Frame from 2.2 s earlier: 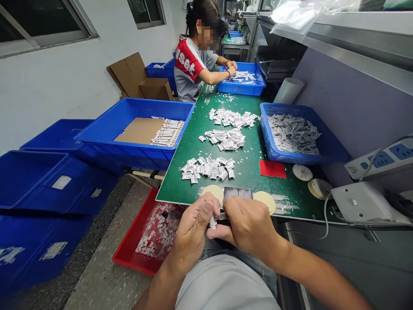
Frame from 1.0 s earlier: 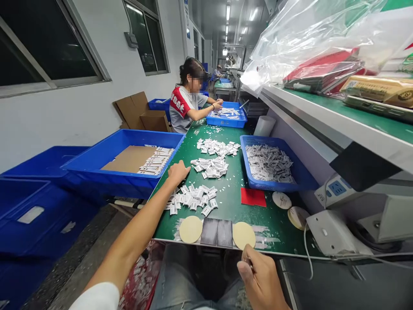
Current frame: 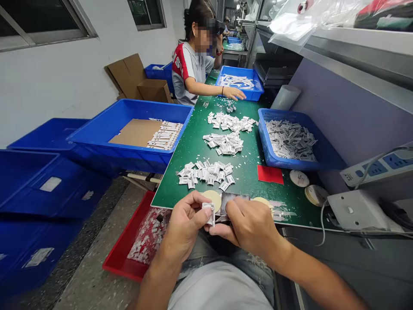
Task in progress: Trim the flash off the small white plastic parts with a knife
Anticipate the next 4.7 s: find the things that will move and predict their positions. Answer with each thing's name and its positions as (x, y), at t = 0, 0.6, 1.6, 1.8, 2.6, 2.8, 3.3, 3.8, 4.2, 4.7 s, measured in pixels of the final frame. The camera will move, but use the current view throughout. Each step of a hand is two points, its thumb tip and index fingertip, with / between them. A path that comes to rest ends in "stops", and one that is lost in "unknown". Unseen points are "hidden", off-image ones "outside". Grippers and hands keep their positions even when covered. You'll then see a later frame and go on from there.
small metal trimming knife: (221, 219) (224, 221) (240, 225) (233, 224) (249, 229) (283, 248) (283, 237) (260, 234) (254, 233) (249, 218)
small white plastic part: (208, 214) (212, 214) (230, 230) (224, 230) hidden hidden hidden hidden hidden hidden
small white plastic part: hidden hidden hidden hidden hidden hidden (208, 146) (200, 148) (195, 157) (206, 190)
left hand: (214, 207)/(210, 205) (217, 209)/(211, 207) (224, 205)/(230, 225) (218, 205)/(225, 225) (216, 172)/(221, 180) (214, 148)/(210, 146) (210, 146)/(208, 142) (204, 150)/(202, 146) (199, 152)/(200, 149) (206, 183)/(206, 180)
right hand: (211, 234)/(231, 221) (216, 232)/(234, 224) (233, 246)/(241, 225) (227, 245)/(237, 226) (245, 236)/(249, 240) (282, 256)/(273, 255) (277, 238)/(270, 243) (252, 234)/(249, 240) (245, 232)/(244, 239) (246, 218)/(240, 220)

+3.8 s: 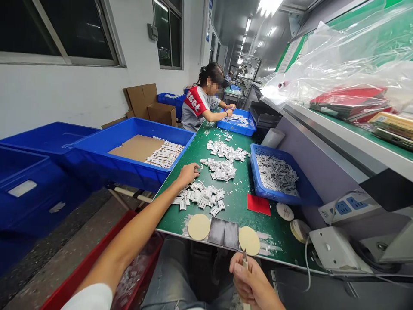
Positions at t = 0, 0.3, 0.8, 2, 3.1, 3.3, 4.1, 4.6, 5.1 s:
small metal trimming knife: (245, 263) (240, 262) (235, 243) (224, 261) (211, 247) (211, 248) (206, 248) (204, 242) (216, 243)
small white plastic part: (197, 171) (191, 178) (199, 210) (206, 239) (201, 249) (202, 248) (197, 242) (195, 244) (208, 245)
left hand: (200, 172)/(199, 168) (196, 173)/(197, 171) (201, 203)/(200, 200) (206, 236)/(203, 228) (205, 235)/(204, 230) (207, 235)/(205, 230) (194, 224)/(199, 239) (194, 224)/(197, 241) (209, 226)/(210, 244)
right hand: (237, 261)/(234, 270) (231, 259)/(229, 269) (233, 242)/(227, 245) (214, 251)/(210, 248) (201, 260)/(220, 249) (202, 261)/(221, 251) (195, 263)/(204, 250) (193, 256)/(211, 246) (207, 254)/(224, 248)

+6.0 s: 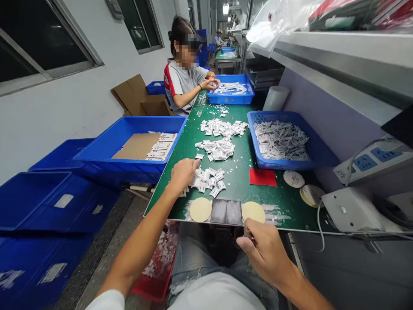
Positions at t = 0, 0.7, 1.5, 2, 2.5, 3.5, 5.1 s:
small metal trimming knife: (248, 234) (230, 221) (205, 233) (207, 239) (199, 234) (197, 233) hidden
small white plastic part: (199, 157) (188, 201) (195, 232) (198, 227) (187, 228) (190, 236) hidden
left hand: (201, 160)/(199, 168) (185, 199)/(186, 190) (193, 230)/(194, 219) (196, 225)/(196, 215) (176, 210)/(185, 224) (178, 215)/(186, 234) (197, 140)/(196, 137)
right hand: (241, 237)/(251, 245) (222, 225)/(225, 224) (190, 253)/(218, 232) (193, 260)/(218, 243) (185, 245)/(193, 241) (182, 251)/(207, 234) unknown

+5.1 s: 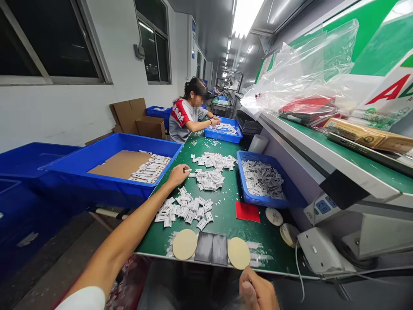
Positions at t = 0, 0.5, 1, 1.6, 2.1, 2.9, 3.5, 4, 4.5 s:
small metal trimming knife: hidden (215, 258) (189, 272) (191, 271) (199, 263) (178, 266) (197, 278) (245, 277) (206, 257)
small white plastic part: (187, 170) (164, 229) (174, 269) (176, 268) (181, 255) (165, 274) (185, 266) hidden hidden
small white plastic part: (192, 175) (192, 175) (192, 175) (192, 175) (192, 175) (192, 175) (192, 175) (193, 175) (182, 244)
left hand: (192, 169)/(191, 165) (163, 222)/(169, 213) (177, 261)/(178, 252) (180, 261)/(181, 251) (180, 253)/(186, 246) (164, 246)/(168, 268) (182, 231)/(187, 250) (196, 172)/(195, 168) (185, 232)/(183, 227)

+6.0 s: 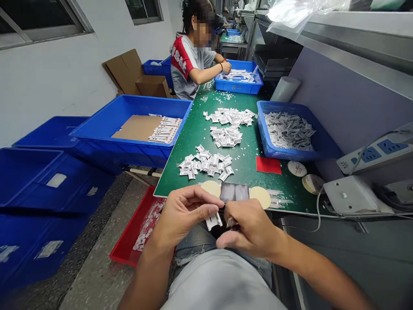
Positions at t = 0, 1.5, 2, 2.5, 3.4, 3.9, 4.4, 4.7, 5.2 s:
small metal trimming knife: (230, 223) (215, 223) (226, 229) (228, 228) (285, 247) (265, 213) (230, 222) (230, 220) (234, 229)
small white plastic part: (214, 220) (204, 225) (203, 230) (202, 233) hidden hidden hidden hidden hidden
small white plastic part: hidden hidden hidden hidden hidden (205, 182) (219, 219) stops
left hand: (217, 207)/(215, 203) (198, 201)/(196, 202) unknown
right hand: (218, 236)/(232, 230) (206, 242)/(223, 226) (214, 250)/(225, 230) (215, 248)/(227, 227) (282, 227)/(276, 233) (260, 219)/(253, 219) (223, 246)/(235, 224) (224, 243)/(237, 223) (227, 243)/(243, 231)

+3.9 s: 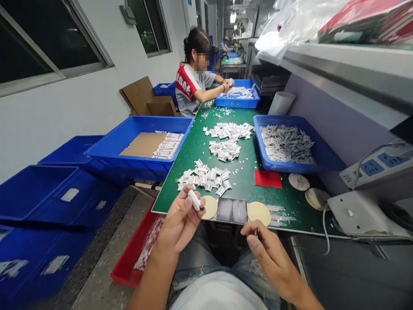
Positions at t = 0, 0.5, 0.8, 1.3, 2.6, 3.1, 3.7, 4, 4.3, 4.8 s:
small metal trimming knife: (256, 234) (212, 244) (213, 242) (216, 252) (210, 238) (212, 238) (219, 243) (270, 260) (283, 266) (260, 232)
small white plastic part: (194, 200) (199, 241) (201, 244) (202, 241) (193, 247) (196, 245) (205, 237) hidden hidden hidden
left hand: (192, 197)/(194, 188) (194, 236)/(201, 227) (196, 237)/(203, 229) (197, 236)/(205, 226) (203, 226)/(214, 219) (205, 224)/(215, 218) (209, 212)/(218, 207) (209, 168)/(208, 171) (213, 147)/(210, 144) (196, 166)/(197, 161)
right hand: (250, 240)/(244, 240) (198, 271)/(220, 246) (200, 268)/(223, 245) (204, 268)/(228, 254) (196, 259)/(225, 239) (199, 254)/(226, 238) (212, 257)/(232, 247) (267, 277)/(261, 271) (278, 239)/(273, 251) (253, 235)/(246, 236)

